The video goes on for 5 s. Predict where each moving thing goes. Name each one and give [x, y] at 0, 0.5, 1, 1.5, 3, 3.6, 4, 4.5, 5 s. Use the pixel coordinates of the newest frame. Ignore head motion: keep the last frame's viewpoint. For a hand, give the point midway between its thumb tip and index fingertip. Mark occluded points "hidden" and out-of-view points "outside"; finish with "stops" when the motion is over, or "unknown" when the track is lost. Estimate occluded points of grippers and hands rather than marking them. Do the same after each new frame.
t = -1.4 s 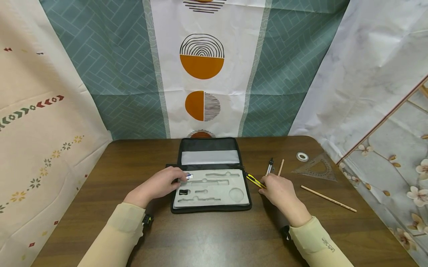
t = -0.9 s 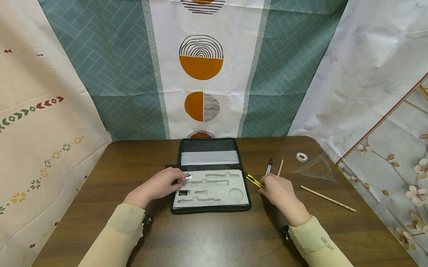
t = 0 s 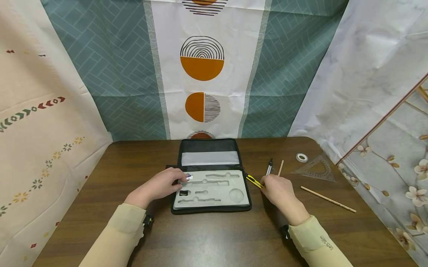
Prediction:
yellow utility knife: [256, 182] [257, 182] [259, 177] [250, 172] [223, 175] [220, 177] stops
right hand: [260, 191] [261, 189] [265, 184] [255, 177] [229, 177] [225, 179] stops

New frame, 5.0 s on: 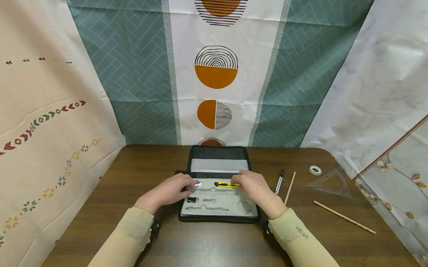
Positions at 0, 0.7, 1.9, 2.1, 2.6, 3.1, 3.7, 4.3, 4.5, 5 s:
right hand: [233, 186] [234, 185] [233, 189] [233, 190] [233, 191] [232, 189] [243, 181] [271, 176] [275, 176] [278, 179]

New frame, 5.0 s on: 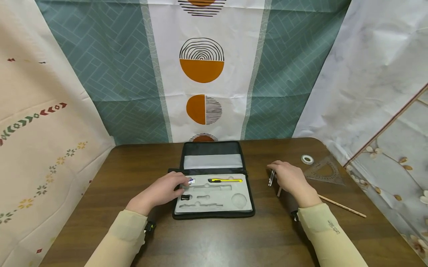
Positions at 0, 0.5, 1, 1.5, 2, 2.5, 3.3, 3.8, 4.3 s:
silver and black drawing compass: [272, 176] [272, 176] [272, 176] [274, 178] [272, 177] [271, 178] [269, 170] [263, 169] [250, 173]
right hand: [270, 172] [269, 174] [270, 176] [272, 178] [271, 180] [270, 179] [268, 171] [262, 171] [250, 173]

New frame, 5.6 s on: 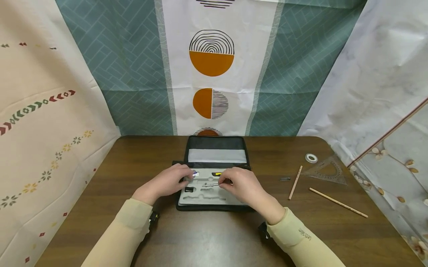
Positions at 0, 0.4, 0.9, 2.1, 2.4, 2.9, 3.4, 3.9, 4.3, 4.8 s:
silver and black drawing compass: [219, 185] [210, 191] [203, 195] [201, 199] [200, 199] [201, 199] [204, 199] stops
right hand: [217, 186] [208, 192] [202, 196] [199, 200] [198, 200] [199, 201] [210, 201] [215, 200] stops

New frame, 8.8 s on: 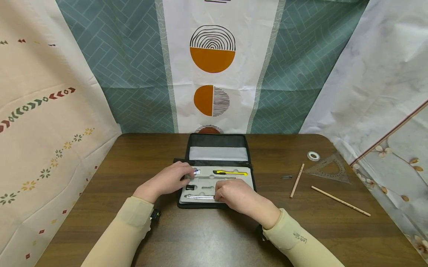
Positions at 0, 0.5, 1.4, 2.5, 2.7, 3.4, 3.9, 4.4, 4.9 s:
right hand: [216, 202] [216, 202] [232, 186] [266, 172] [271, 173] [283, 174] [285, 177] stops

